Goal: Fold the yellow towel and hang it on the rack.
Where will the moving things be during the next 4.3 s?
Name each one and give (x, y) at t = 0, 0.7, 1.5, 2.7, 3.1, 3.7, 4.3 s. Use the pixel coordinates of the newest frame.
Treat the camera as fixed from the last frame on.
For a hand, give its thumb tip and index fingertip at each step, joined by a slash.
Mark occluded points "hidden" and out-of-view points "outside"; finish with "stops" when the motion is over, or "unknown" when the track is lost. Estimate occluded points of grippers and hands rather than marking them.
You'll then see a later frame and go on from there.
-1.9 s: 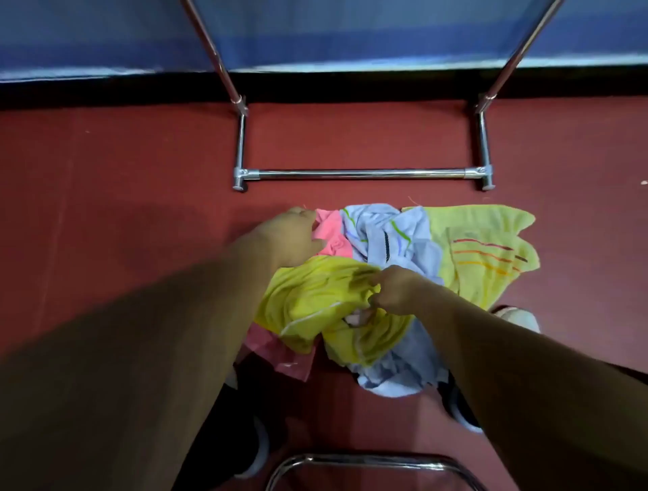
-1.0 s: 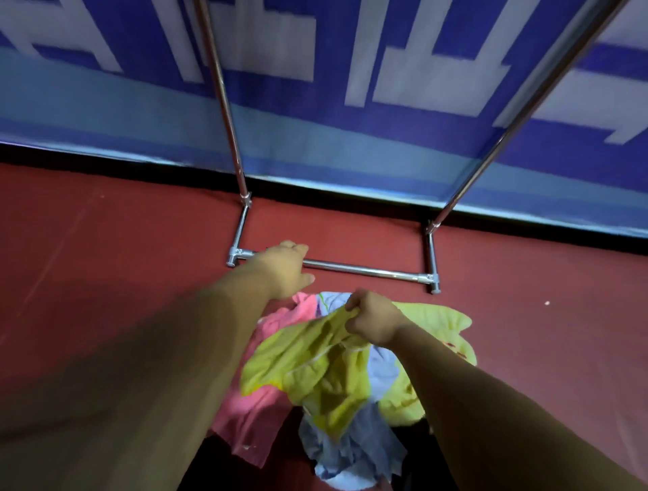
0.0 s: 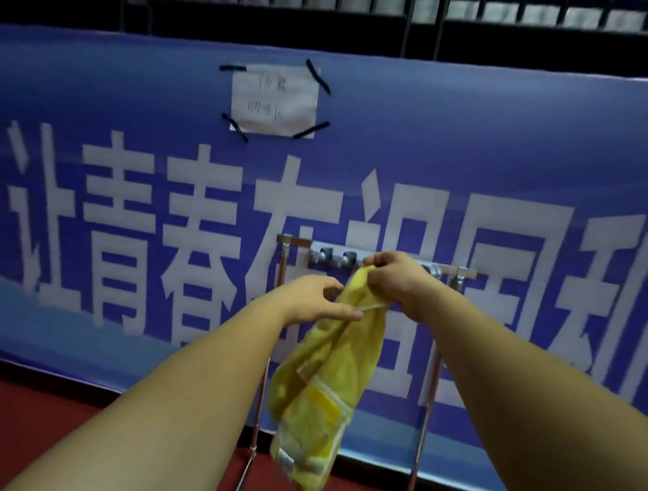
yellow towel: (326, 375) (391, 297) (354, 369) (385, 358) (350, 377) (362, 377) (355, 376)
left hand: (363, 316)/(349, 295) (387, 199)/(394, 210) (335, 255)/(344, 259) (357, 316)/(359, 312) (381, 295)/(376, 308) (383, 289)/(378, 297) (372, 282)/(372, 281)
right hand: (371, 280)/(360, 266) (420, 213)/(418, 222) (397, 318)/(384, 318) (401, 289)/(399, 287) (386, 288)/(382, 286) (374, 303)/(371, 285) (367, 305)/(364, 303)

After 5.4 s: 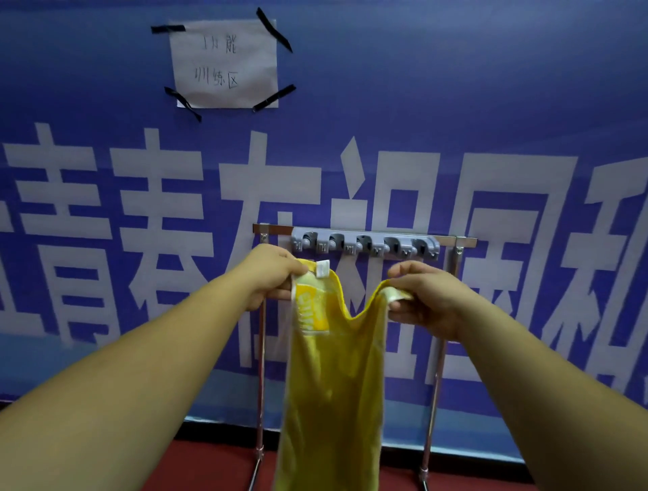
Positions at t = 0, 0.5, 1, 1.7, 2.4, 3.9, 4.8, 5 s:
yellow towel: (335, 395) (350, 394) (329, 388) (357, 382) (327, 379) (347, 391) (355, 399) (349, 398)
left hand: (304, 269)/(303, 272) (304, 270)/(304, 274) (336, 264)/(342, 274) (349, 272)/(354, 266) (318, 263)/(328, 260) (308, 269)/(312, 265) stops
right hand: (390, 286)/(387, 276) (403, 279)/(398, 275) (348, 270)/(352, 276) (351, 256)/(359, 270) (368, 323)/(375, 317) (389, 258)/(395, 253) (394, 258)/(392, 261) (392, 260)/(393, 264)

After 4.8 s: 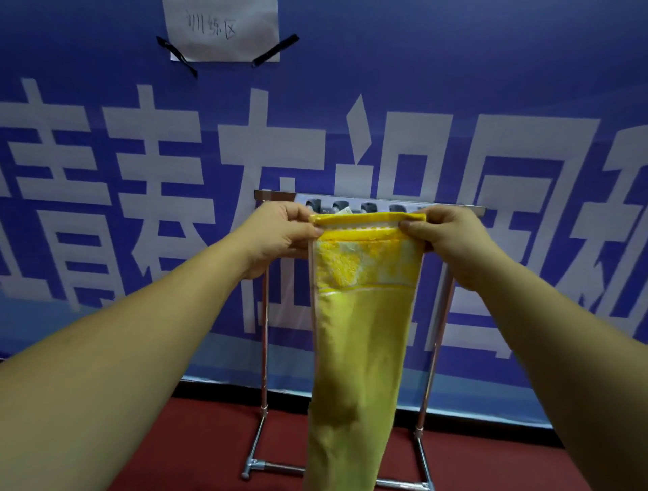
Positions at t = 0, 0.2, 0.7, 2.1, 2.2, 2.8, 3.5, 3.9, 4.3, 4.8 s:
yellow towel: (358, 359) (353, 359) (351, 357) (327, 367) (328, 368) (354, 380) (339, 372) (356, 374) (346, 369) (345, 363)
left hand: (319, 232)/(322, 227) (316, 232)/(319, 228) (317, 236)/(319, 218) (332, 267)/(354, 273) (330, 268)/(350, 273) (342, 265)/(358, 259) (360, 254)/(365, 241) (347, 254)/(362, 242) (337, 251)/(338, 226) (350, 274)/(353, 248)
right hand: (402, 221)/(399, 224) (400, 223)/(400, 228) (397, 225)/(396, 228) (356, 287)/(364, 290) (358, 286)/(364, 291) (376, 259)/(366, 268) (379, 251)/(366, 255) (367, 260)/(364, 256) (367, 249)/(366, 256) (366, 245)/(356, 242)

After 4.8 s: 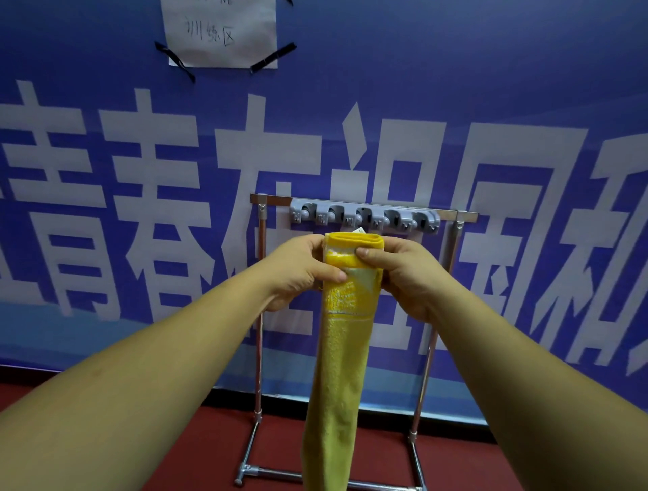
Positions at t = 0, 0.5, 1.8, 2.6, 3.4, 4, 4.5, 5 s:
yellow towel: (339, 366) (336, 361) (335, 381) (347, 366) (358, 349) (330, 359) (349, 364) (337, 356)
left hand: (345, 279)/(347, 253) (340, 278)/(335, 265) (338, 293)/(341, 280) (347, 291)/(341, 246) (346, 288)/(341, 237) (346, 296)/(335, 238) (352, 291)/(351, 241) (348, 274)/(326, 231)
right hand: (361, 251)/(351, 247) (368, 236)/(359, 235) (355, 324)/(351, 329) (357, 288)/(355, 288) (359, 271)/(363, 265) (361, 271)/(364, 275) (359, 255)/(361, 267) (363, 286)/(343, 244)

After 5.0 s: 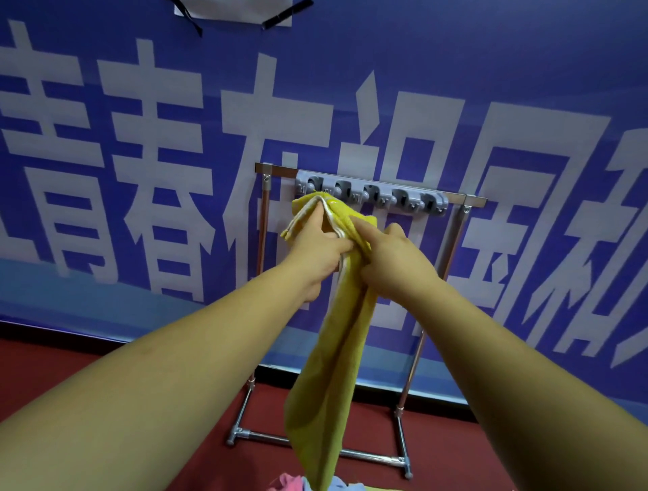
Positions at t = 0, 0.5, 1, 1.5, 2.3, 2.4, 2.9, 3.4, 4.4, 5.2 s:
yellow towel: (338, 329) (358, 341) (340, 312) (371, 333) (342, 346) (342, 348) (357, 350) (381, 342) (353, 311) (321, 314)
left hand: (355, 248)/(335, 203) (356, 247)/(315, 208) (355, 236)/(324, 204) (362, 265)/(372, 277) (351, 270)/(362, 266) (347, 277)/(358, 265) (350, 299)/(338, 275) (331, 306)/(316, 281) (321, 257)/(321, 246) (237, 305)/(237, 296)
right hand: (370, 261)/(352, 217) (356, 259)/(353, 239) (373, 254)/(362, 253) (376, 239)/(367, 226) (348, 284)/(357, 283) (350, 287)/(360, 289) (378, 265)/(369, 269) (393, 250)/(383, 252) (406, 330)/(402, 324) (451, 272)/(443, 268)

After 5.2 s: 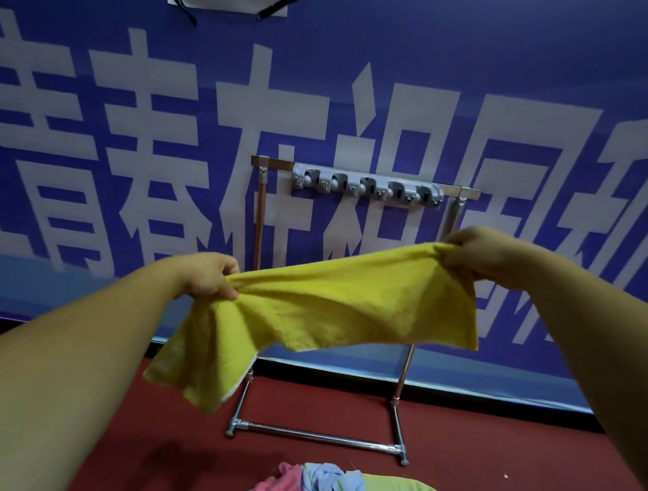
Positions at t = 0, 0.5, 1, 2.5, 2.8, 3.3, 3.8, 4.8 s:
yellow towel: (319, 304) (344, 320) (331, 310) (337, 337) (341, 340) (328, 334) (329, 328) (322, 355)
left hand: (236, 296)/(235, 287) (348, 245)/(348, 235) (345, 247)/(343, 236) (312, 207)/(321, 209) (313, 212)/(315, 217) (310, 223)/(317, 229) (308, 217)/(315, 221) (335, 238)/(336, 244)
right hand: (446, 262)/(438, 258) (326, 218)/(330, 210) (398, 252)/(395, 259) (377, 206)/(385, 209) (388, 224)/(392, 233) (373, 229)/(388, 247) (373, 226)/(389, 245) (354, 245)/(348, 253)

